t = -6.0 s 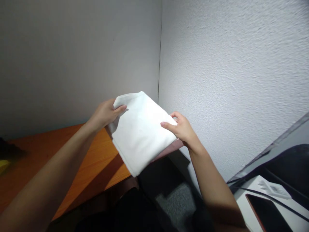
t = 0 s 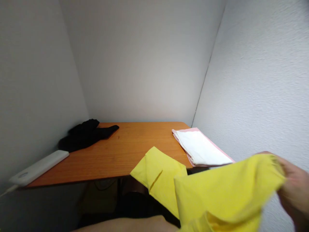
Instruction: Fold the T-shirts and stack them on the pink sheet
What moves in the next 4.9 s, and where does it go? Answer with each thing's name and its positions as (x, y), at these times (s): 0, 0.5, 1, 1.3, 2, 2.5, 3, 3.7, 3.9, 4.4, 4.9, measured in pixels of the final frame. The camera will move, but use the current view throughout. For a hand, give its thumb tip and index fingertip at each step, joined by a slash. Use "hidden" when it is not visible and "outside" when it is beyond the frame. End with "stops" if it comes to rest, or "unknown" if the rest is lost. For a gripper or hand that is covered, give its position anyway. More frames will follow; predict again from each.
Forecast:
yellow T-shirt: (212, 197) (203, 198) (157, 152) (145, 155) stops
black T-shirt: (82, 140) (82, 140) (82, 140) (82, 140) (82, 140) (87, 136) hidden hidden hidden hidden hidden
left hand: outside (127, 155)/(134, 152) (77, 117)/(72, 101) (122, 110)/(123, 104) (130, 136)/(127, 132) (109, 134)/(107, 128) (88, 124)/(79, 121) (133, 136)/(129, 131) (131, 135)/(128, 131) (136, 154)/(133, 145) (133, 155)/(129, 147)

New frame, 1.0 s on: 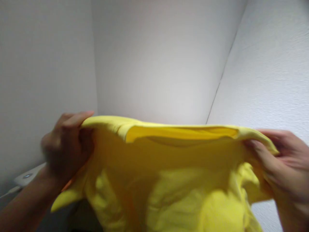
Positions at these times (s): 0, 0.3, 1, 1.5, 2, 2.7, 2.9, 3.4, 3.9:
yellow T-shirt: (174, 180) (151, 172) (148, 170) stops
black T-shirt: (92, 132) (92, 132) (92, 132) (95, 131) (99, 131) (94, 135) stops
black T-shirt: (88, 145) (88, 145) (88, 145) (95, 142) hidden hidden hidden hidden hidden
left hand: (92, 127)/(90, 110) (132, 119)/(133, 114) (136, 146)/(132, 141) (115, 142)/(113, 135) (97, 129)/(89, 125) (138, 146)/(134, 141) (136, 145)/(134, 140) (140, 167)/(137, 157) (137, 169)/(134, 158)
right hand: (242, 136)/(246, 133) (179, 122)/(182, 116) (162, 147)/(166, 143) (162, 147)/(165, 142) unknown

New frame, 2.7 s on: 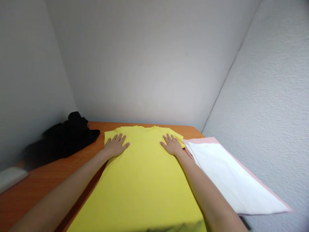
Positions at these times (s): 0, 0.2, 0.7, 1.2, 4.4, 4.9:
left hand: (130, 144)/(126, 137) (128, 144)/(125, 137) (131, 180)/(128, 162) (127, 182)/(123, 164) unknown

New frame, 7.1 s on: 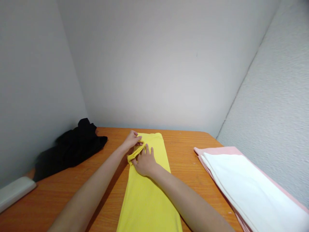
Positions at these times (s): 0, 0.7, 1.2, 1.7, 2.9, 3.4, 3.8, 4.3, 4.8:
yellow T-shirt: (149, 187) (155, 176) (152, 193) (152, 193) outside (150, 231) (150, 215) (149, 199) (150, 198)
left hand: (142, 136)/(139, 134) (147, 147)/(149, 148) (152, 149)/(150, 143) (148, 156)/(150, 143) outside unknown
right hand: (131, 158)/(137, 147) (121, 195)/(132, 168) outside/(120, 191) outside outside unknown

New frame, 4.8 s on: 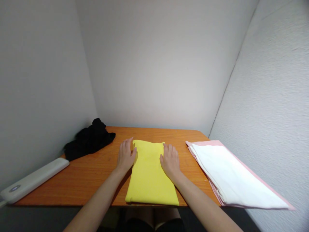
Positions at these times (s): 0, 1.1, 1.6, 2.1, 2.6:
yellow T-shirt: (150, 173) (150, 187) (152, 187) (153, 187) (160, 190)
left hand: (136, 148)/(134, 140) (148, 151)/(143, 151) (147, 153)/(141, 152) (146, 154)/(139, 155) (151, 169)/(146, 162)

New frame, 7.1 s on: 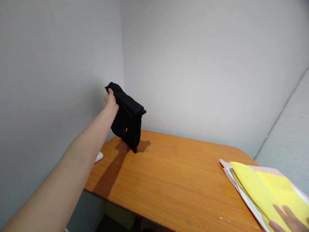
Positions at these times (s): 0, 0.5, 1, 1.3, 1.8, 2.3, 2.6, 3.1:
black T-shirt: hidden (124, 129) (155, 158) (177, 186) (177, 186) (190, 190) (178, 181) (198, 214)
black T-shirt: hidden (108, 145) (108, 145) (108, 145) (128, 135) (129, 138) stops

